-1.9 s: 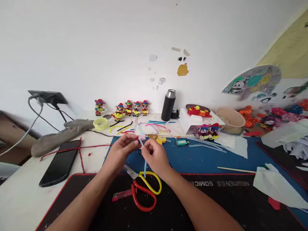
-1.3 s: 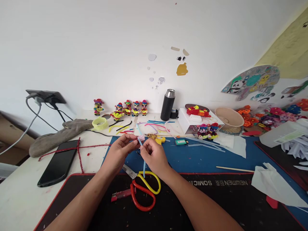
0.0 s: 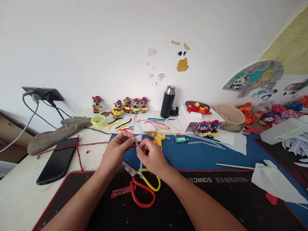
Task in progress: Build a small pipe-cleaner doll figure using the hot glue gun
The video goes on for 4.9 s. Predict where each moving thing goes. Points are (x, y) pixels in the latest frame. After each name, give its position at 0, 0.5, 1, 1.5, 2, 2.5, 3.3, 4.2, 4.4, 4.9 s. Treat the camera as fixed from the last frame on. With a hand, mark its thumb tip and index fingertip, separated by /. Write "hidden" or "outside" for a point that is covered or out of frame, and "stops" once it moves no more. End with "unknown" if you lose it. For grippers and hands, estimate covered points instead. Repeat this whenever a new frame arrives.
pink and light blue pipe-cleaner doll piece: (139, 139) (138, 139) (139, 140) (140, 142) (140, 143) (139, 143) (139, 145) (142, 139) stops
left hand: (137, 137)/(133, 137) (137, 137)/(133, 136) (138, 138)/(134, 136) (139, 140)/(136, 137) (137, 142)/(137, 138) (136, 142)/(136, 138) (137, 144)/(139, 139) (138, 142)/(136, 131) (140, 147)/(140, 137) (141, 147)/(141, 139)
right hand: (136, 149)/(140, 152) (134, 146)/(138, 148) (135, 145)/(138, 142) (133, 147)/(138, 143) (133, 148)/(138, 145) (135, 147)/(137, 145) (134, 146)/(137, 147) (140, 139)/(142, 143) stops

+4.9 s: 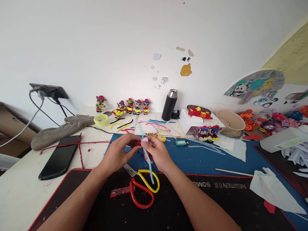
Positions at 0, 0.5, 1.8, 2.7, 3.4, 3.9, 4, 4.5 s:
left hand: (142, 148)/(142, 140) (138, 142)/(135, 136) (140, 139)/(136, 137) (142, 141)/(137, 138) (140, 140)/(138, 139) (141, 140)/(139, 140) stops
right hand: (141, 141)/(143, 144) (139, 142)/(138, 147) (138, 142)/(138, 150) (136, 145)/(137, 152) (137, 144)/(138, 151) stops

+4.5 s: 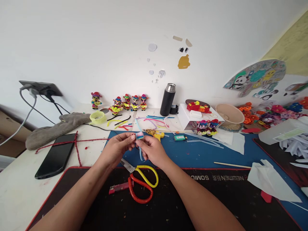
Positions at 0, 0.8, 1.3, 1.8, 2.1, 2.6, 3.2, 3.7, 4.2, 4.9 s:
left hand: (138, 136)/(137, 138) (138, 135)/(135, 144) (139, 136)/(137, 138) (136, 139)/(137, 131) (134, 142)/(136, 133) (137, 141)/(139, 136) (134, 138)/(137, 133) (136, 138)/(137, 133) (137, 136)/(136, 133) (136, 134)/(137, 133)
right hand: (135, 140)/(138, 146) (135, 141)/(139, 140) (137, 140)/(140, 140) (136, 140)/(139, 140) (136, 141)/(139, 141) (136, 140)/(139, 142) (134, 141)/(136, 146) stops

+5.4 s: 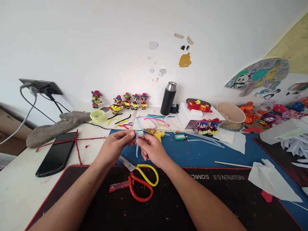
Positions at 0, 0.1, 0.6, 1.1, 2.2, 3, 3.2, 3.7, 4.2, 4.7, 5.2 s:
left hand: (136, 134)/(137, 134) (137, 133)/(138, 134) (136, 133)/(138, 136) (138, 132)/(136, 141) (136, 132)/(138, 135) (137, 139)/(139, 134) (135, 138)/(137, 133) stops

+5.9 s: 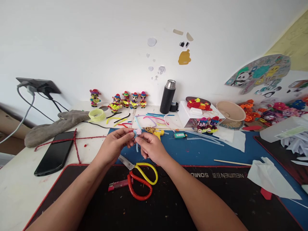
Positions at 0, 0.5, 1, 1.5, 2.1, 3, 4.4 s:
left hand: (136, 134)/(136, 133) (137, 134)/(136, 136) (137, 133)/(135, 139) (138, 133)/(137, 138) (136, 133)/(137, 140) (136, 136)/(138, 132) (137, 133)/(135, 131)

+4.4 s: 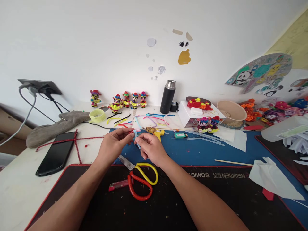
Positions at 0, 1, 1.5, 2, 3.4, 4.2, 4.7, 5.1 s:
left hand: (137, 133)/(135, 131) (136, 134)/(136, 131) (136, 134)/(136, 133) (136, 134)/(136, 134) (137, 132)/(136, 141) stops
right hand: (134, 137)/(137, 143) (135, 137)/(136, 142) (135, 138)/(137, 142) (135, 138)/(138, 142) (135, 136)/(138, 140) (136, 136)/(139, 140) (135, 136)/(139, 140) (136, 136)/(138, 136)

